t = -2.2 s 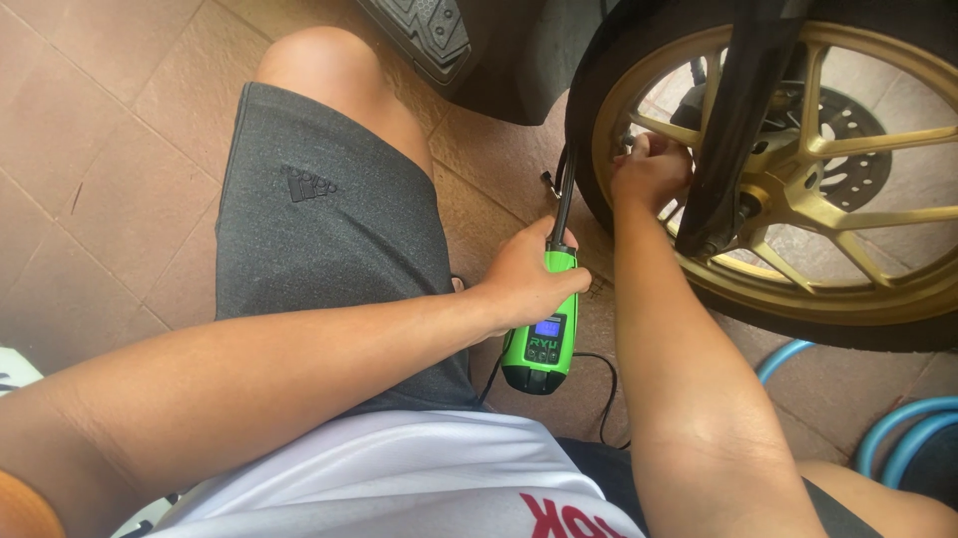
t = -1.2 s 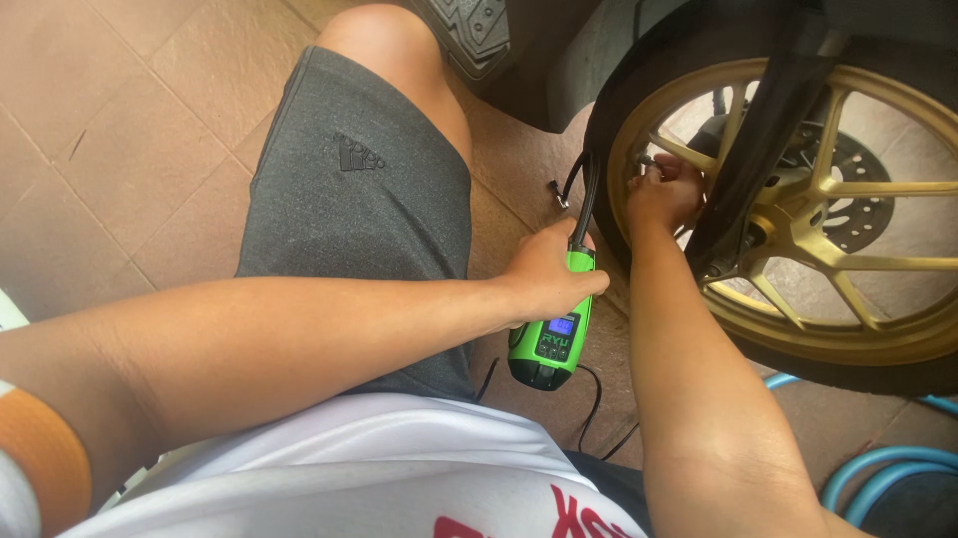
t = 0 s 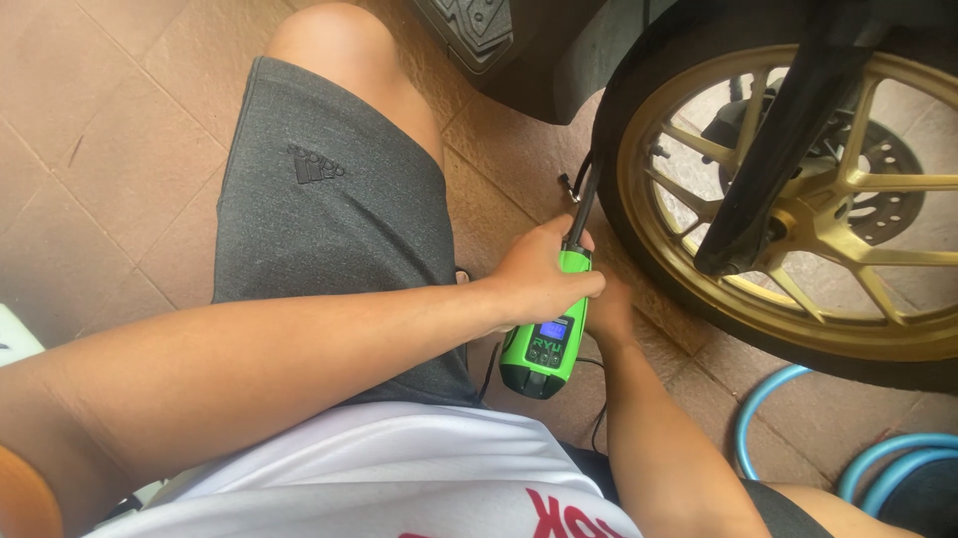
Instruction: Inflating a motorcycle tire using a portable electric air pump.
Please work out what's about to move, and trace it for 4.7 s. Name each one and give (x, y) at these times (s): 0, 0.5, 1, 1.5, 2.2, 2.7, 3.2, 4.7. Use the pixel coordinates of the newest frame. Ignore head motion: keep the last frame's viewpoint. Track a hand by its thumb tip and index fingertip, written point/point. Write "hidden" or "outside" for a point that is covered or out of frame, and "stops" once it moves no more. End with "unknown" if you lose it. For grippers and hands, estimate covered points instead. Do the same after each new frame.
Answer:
green portable electric air pump with black hose: (548, 329) (570, 287) (747, 393) (756, 520) (728, 488) (579, 420) (583, 408) (513, 377)
left hand: (594, 282)/(582, 251) (611, 225)/(576, 180) (603, 192)/(596, 229) (573, 158)/(579, 162) (522, 106)/(546, 139) (663, 199)/(657, 221) (662, 176)/(670, 197) (760, 169)/(745, 180)
right hand: (570, 292)/(588, 288) (516, 365)/(542, 283) (642, 412)/(677, 327) outside (673, 531)/(672, 461) (591, 459)/(590, 399) (598, 450)/(593, 393) (524, 366)/(517, 332)

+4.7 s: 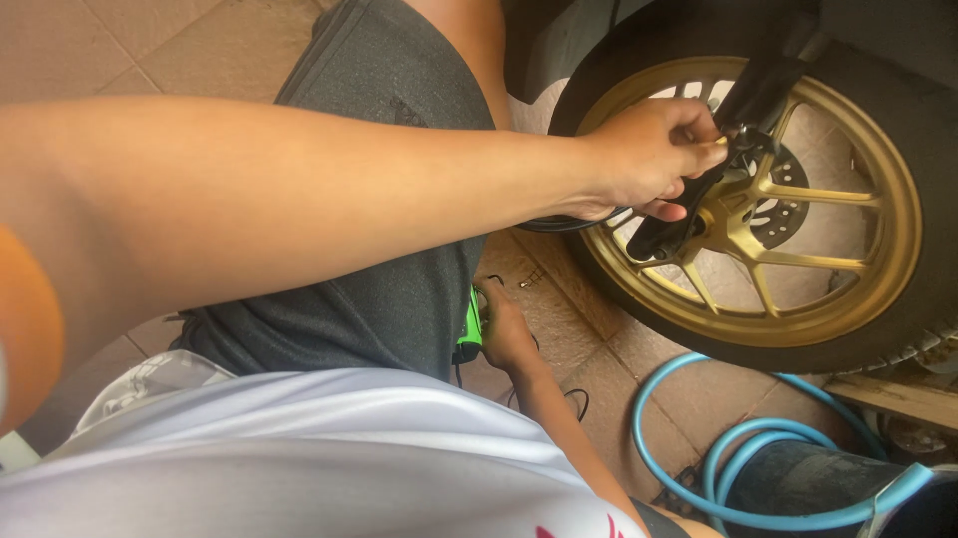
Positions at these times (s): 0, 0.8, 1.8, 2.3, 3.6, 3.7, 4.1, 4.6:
green portable electric air pump with black hose: (470, 321) (478, 302) (473, 324) (518, 276) (521, 286) (523, 287) (527, 296) (528, 294)
left hand: (725, 151)/(711, 159) (634, 202)/(635, 193) (471, 291)/(484, 294) (522, 268)/(520, 254) (522, 282)/(531, 272) (521, 282)/(531, 272) (524, 292)/(526, 266) (526, 289)/(527, 264)
right hand: (473, 320)/(471, 287) (654, 197)/(632, 183) (661, 162)/(645, 168) (670, 156)/(653, 161) (665, 153)/(650, 164) (662, 151)/(648, 163) (657, 151)/(657, 161) (654, 152)/(682, 162)

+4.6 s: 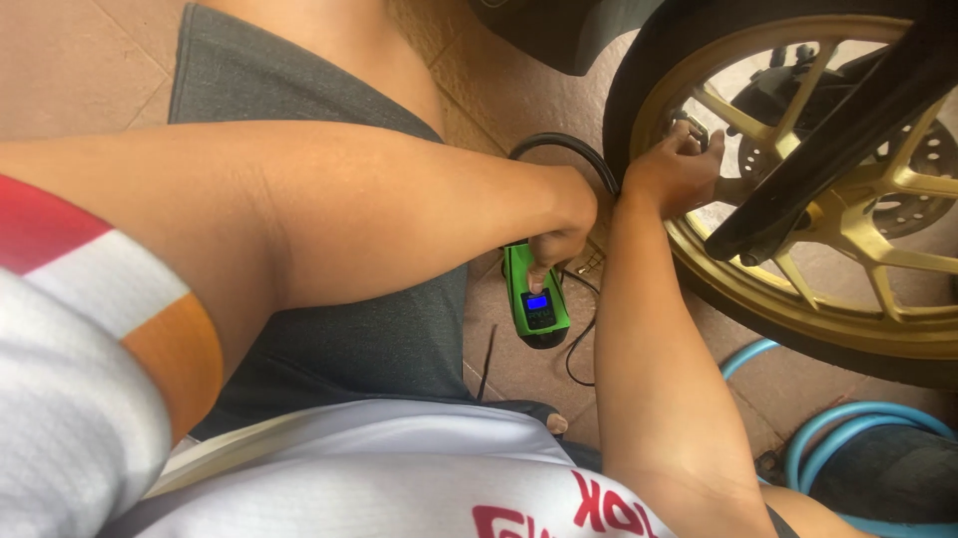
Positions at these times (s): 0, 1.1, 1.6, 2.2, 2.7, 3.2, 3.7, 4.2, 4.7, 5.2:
green portable electric air pump with black hose: (536, 296) (538, 293) (536, 289) (519, 295) (600, 298) (568, 249) (564, 241) (567, 243) (601, 246) (618, 256)
left hand: (528, 297)/(534, 263) (534, 297)/(512, 259) (540, 296)/(514, 264) (524, 301)/(516, 269) (659, 271)/(614, 244) outside outside outside outside outside
right hand: (675, 121)/(711, 128) (643, 130)/(687, 138) (640, 135)/(680, 144) (515, 310)/(521, 273) (524, 335)/(542, 287) (517, 300)/(517, 271) (513, 296)/(514, 267) (518, 295)/(521, 267) (533, 300)/(538, 238) (543, 298)/(550, 245)

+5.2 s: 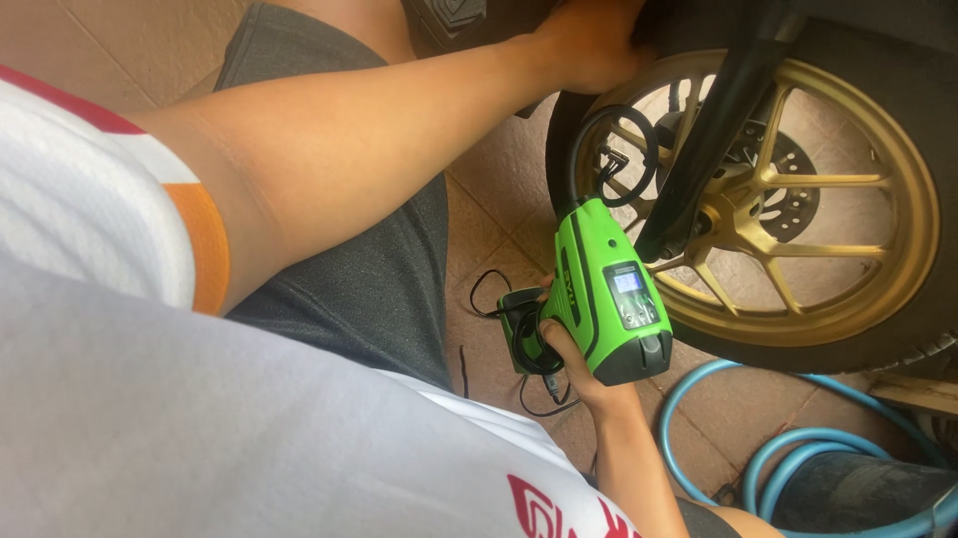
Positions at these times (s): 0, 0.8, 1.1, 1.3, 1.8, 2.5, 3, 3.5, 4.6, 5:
green portable electric air pump with black hose: (606, 294) (628, 300) (641, 298) (629, 291) (662, 297) (653, 298) (645, 294) (656, 293) (617, 290) (606, 290)
left hand: (650, 54)/(646, 8) (557, 282)/(569, 272) (571, 281)/(573, 273) (573, 247)/(565, 228) (607, 278)/(615, 264) (618, 277)/(612, 263) (604, 236)/(601, 256) (638, 266)/(633, 266) (633, 222)/(646, 256) (632, 217)/(648, 250)
right hand: (542, 331)/(548, 285) (579, 328)/(582, 286) (588, 327)/(592, 266) (569, 321)/(582, 278) (613, 330)/(596, 278) (596, 335)/(578, 290) (592, 332)/(587, 278) (600, 324)/(585, 278) (543, 305)/(552, 287) (526, 310)/(547, 281)

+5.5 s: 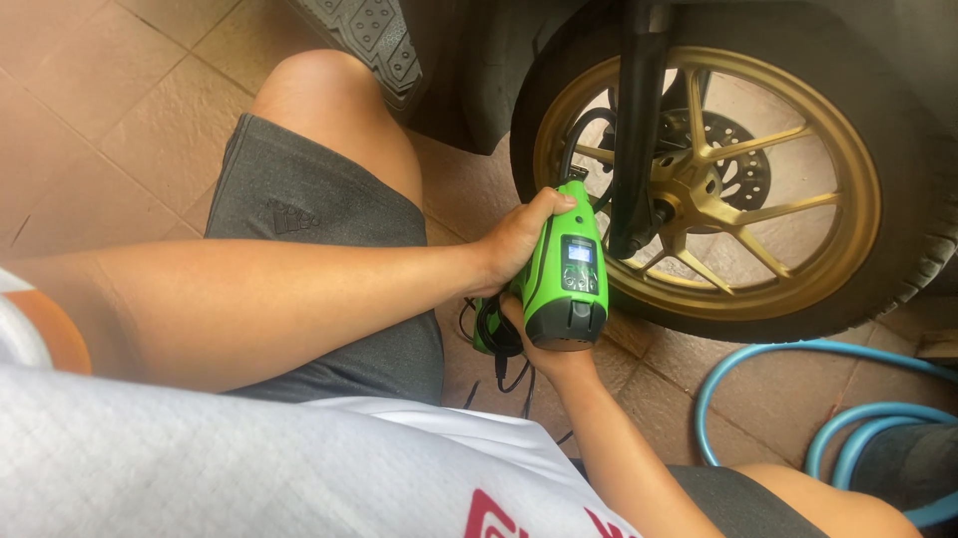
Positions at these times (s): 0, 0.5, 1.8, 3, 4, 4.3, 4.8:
green portable electric air pump with black hose: (566, 269) (569, 266) (543, 271) (543, 281) stops
left hand: (571, 195)/(594, 230) (574, 193)/(603, 225) (565, 181)/(589, 255) (568, 193)/(593, 263) stops
right hand: (503, 298)/(514, 279) (505, 298)/(515, 285) (505, 296)/(541, 266) (501, 303)/(528, 283) stops

